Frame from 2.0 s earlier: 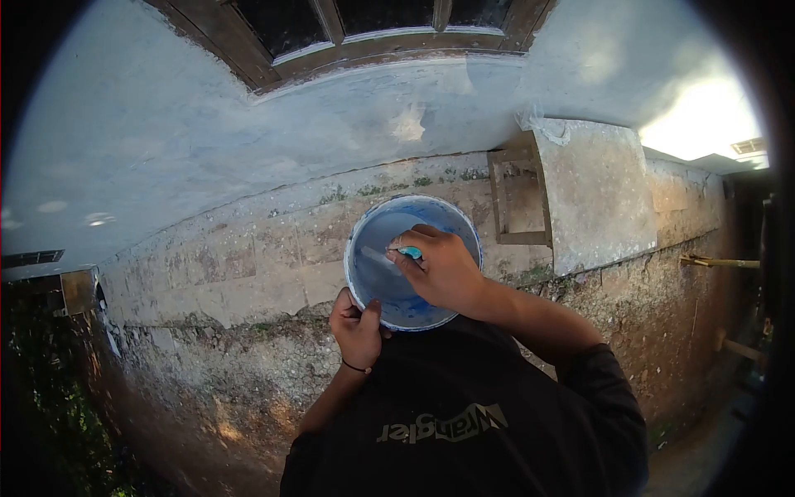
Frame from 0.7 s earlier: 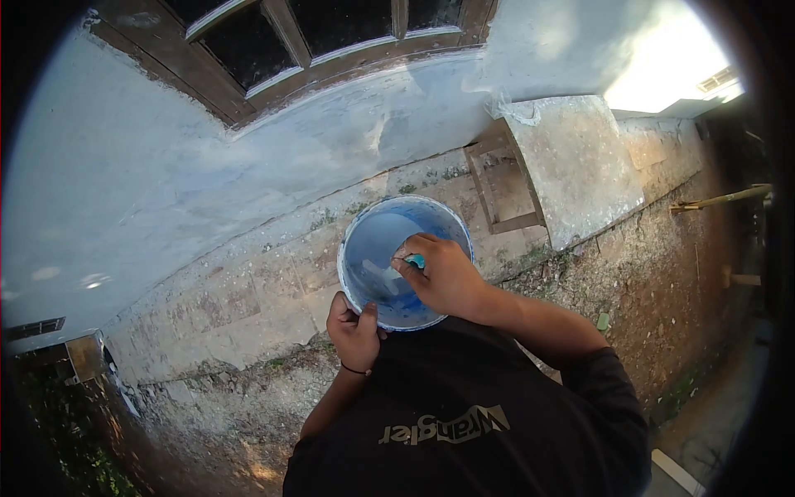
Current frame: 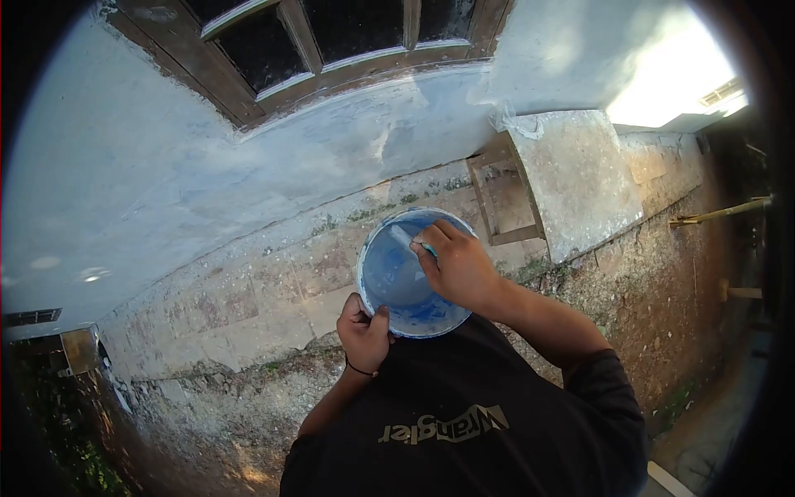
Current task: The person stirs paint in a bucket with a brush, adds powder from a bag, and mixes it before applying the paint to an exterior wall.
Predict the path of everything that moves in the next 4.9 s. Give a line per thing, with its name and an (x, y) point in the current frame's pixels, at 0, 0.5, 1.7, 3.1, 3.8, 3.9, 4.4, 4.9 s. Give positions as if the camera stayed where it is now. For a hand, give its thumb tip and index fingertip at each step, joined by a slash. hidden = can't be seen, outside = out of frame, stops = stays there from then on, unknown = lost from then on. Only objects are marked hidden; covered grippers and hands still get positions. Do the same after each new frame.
blue paint-stained bucket: (415, 273) (410, 268) (409, 256) (405, 261) (411, 260) (413, 260) (407, 258) (405, 263)
teal-handled paint brush: (414, 244) (393, 256) (393, 238) (426, 241) (421, 270) (405, 281) (421, 265) (412, 242)
left hand: (379, 304)/(381, 301) (374, 298)/(370, 303) (367, 289)/(368, 287) (361, 295)/(362, 295) (363, 293)/(364, 294) (366, 293)/(367, 295) (361, 296)/(362, 293) (365, 295)/(361, 303)
right hand: (418, 251)/(423, 243) (403, 262)/(406, 254) (399, 245)/(402, 235) (430, 253)/(436, 242) (430, 278)/(430, 265) (413, 284)/(411, 270) (427, 270)/(432, 259) (419, 244)/(427, 236)

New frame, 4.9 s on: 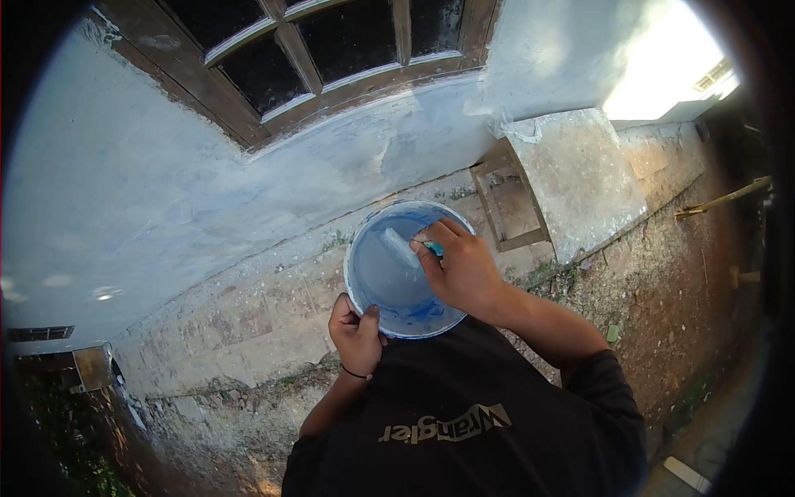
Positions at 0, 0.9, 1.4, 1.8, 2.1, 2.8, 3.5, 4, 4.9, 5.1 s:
blue paint-stained bucket: (409, 270) (406, 270) (408, 269) (408, 269) (408, 269) (410, 274) (418, 276) (416, 277) (396, 279) (394, 281)
teal-handled paint brush: (412, 248) (405, 259) (404, 258) (406, 264) (409, 248) (425, 246) (403, 299) (430, 245) (401, 260) (395, 261)
right hand: (419, 250)/(426, 242) (410, 262)/(414, 256) (408, 259)/(414, 251) (413, 262)/(419, 254) (416, 249)/(422, 242) (434, 248)/(440, 240) (407, 302)/(410, 290) (438, 252)/(442, 242) (408, 262)/(416, 257) (398, 268)/(403, 262)

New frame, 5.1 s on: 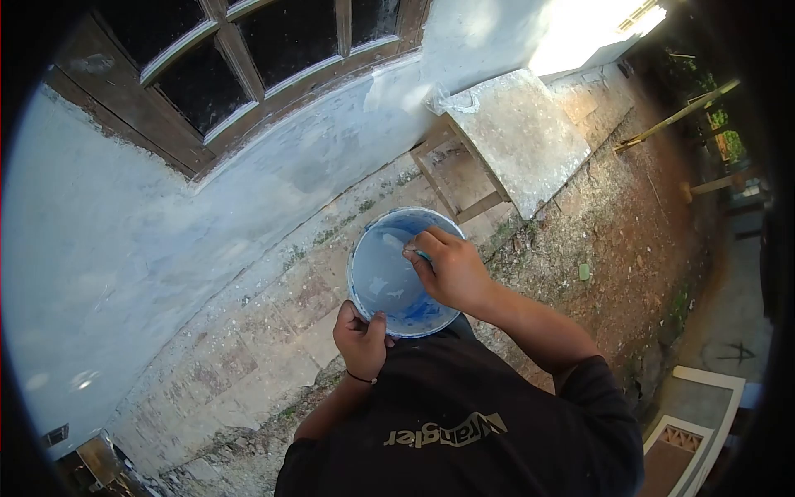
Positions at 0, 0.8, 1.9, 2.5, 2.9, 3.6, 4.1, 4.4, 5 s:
blue paint-stained bucket: (405, 272) (422, 231) (185, 370) (112, 428) (100, 458) (102, 485) (102, 492) (101, 495) hidden
teal-handled paint brush: (407, 250) (458, 187) (139, 386) (98, 441) (86, 462) (94, 489) hidden hidden hidden
left hand: (379, 308)/(373, 312) (399, 264)/(396, 264) (182, 411)/(183, 420) (116, 451)/(118, 457) (105, 474)/(107, 479) (106, 496)/outside outside unknown
right hand: (412, 257)/(416, 249) (464, 197)/(466, 189) (150, 382)/(146, 378) (100, 439)/(98, 437) (90, 462)/(88, 460) (94, 487)/(93, 486) unknown

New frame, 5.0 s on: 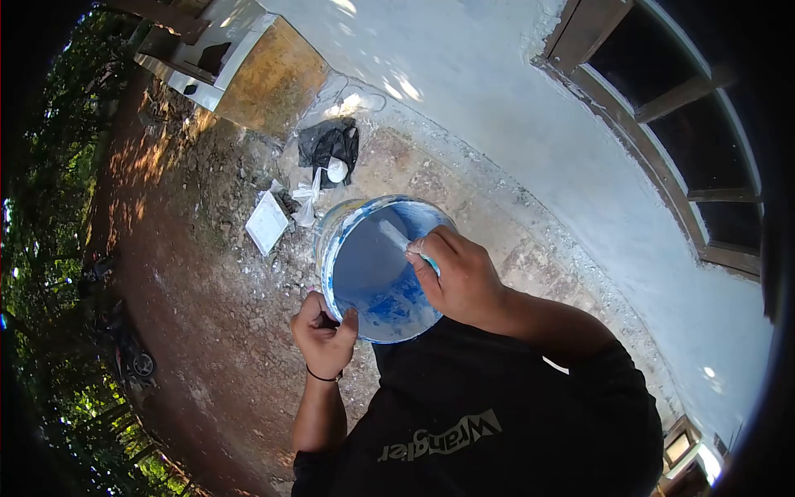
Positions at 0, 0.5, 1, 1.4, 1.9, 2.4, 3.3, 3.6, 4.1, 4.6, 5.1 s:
blue paint-stained bucket: (386, 268) (333, 169) (352, 150) (388, 165) (388, 174) stops
teal-handled paint brush: (409, 246) (324, 175) (361, 138) (399, 163) (396, 176) stops
white plastic bag of powder: (337, 170) (337, 170) (337, 170) (337, 170) (337, 170) (337, 170) (337, 168) (338, 169) (335, 166) (348, 172) (369, 189)
left hand: (354, 307)/(334, 320) (290, 193)/(278, 199) (324, 167)/(325, 164) (367, 167)/(368, 165) (372, 173)/(369, 173) (334, 168)/(330, 169) (334, 169)/(332, 172) (337, 171)/(334, 173) (329, 167)/(327, 167) (341, 169)/(339, 166) (368, 172)/(370, 177)
right hand: (415, 257)/(417, 252) (324, 168)/(330, 164) (368, 129)/(379, 117) (404, 152)/(411, 155) (399, 166)/(404, 172) (383, 169)/(386, 165) (362, 174)/(362, 172) (359, 178)/(359, 177) (354, 176)/(354, 175) (348, 177)/(346, 166) (371, 177)/(371, 183)

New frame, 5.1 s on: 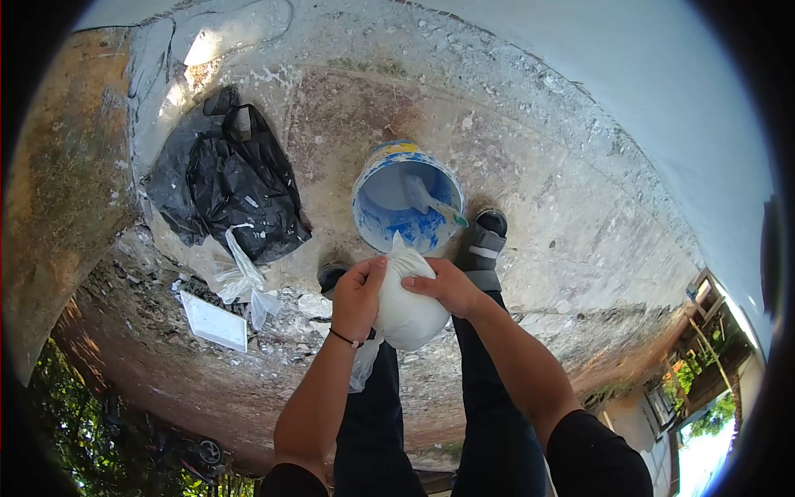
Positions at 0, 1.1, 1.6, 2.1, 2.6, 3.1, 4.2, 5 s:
white plastic bag of powder: (409, 302) (405, 282) (405, 280) (405, 281) (402, 283) (399, 282) (402, 275) (404, 278)
left hand: (384, 262)/(391, 263) (396, 243)/(395, 244) (395, 239)/(391, 241) (398, 237)/(392, 240) (397, 236)/(388, 237) (399, 240)/(393, 243) (404, 245)/(401, 250) (404, 246)/(400, 248)
right hand: (405, 281)/(400, 277) (407, 241)/(406, 250) (406, 238)/(408, 248) (406, 238)/(409, 248) (405, 236)/(407, 248) (401, 238)/(404, 243) (404, 230)/(405, 237) (406, 228)/(409, 236)

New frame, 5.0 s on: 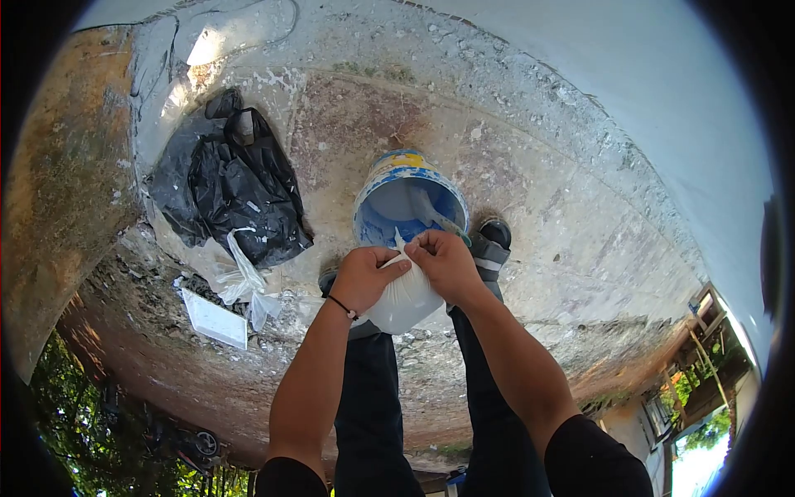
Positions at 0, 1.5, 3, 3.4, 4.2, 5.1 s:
white plastic bag of powder: (404, 296) (403, 304) (396, 307) (395, 307) (389, 304) (394, 299)
left hand: (405, 264)/(401, 265) (399, 268)/(407, 270) (395, 270)/(399, 277) (398, 271)/(402, 273) (393, 267)/(395, 265) (390, 253)/(394, 258)
right hand: (408, 246)/(410, 253) (398, 248)/(400, 257) (406, 267)/(404, 271) (404, 259)/(400, 266) (399, 240)/(396, 247) (396, 233)/(402, 239)

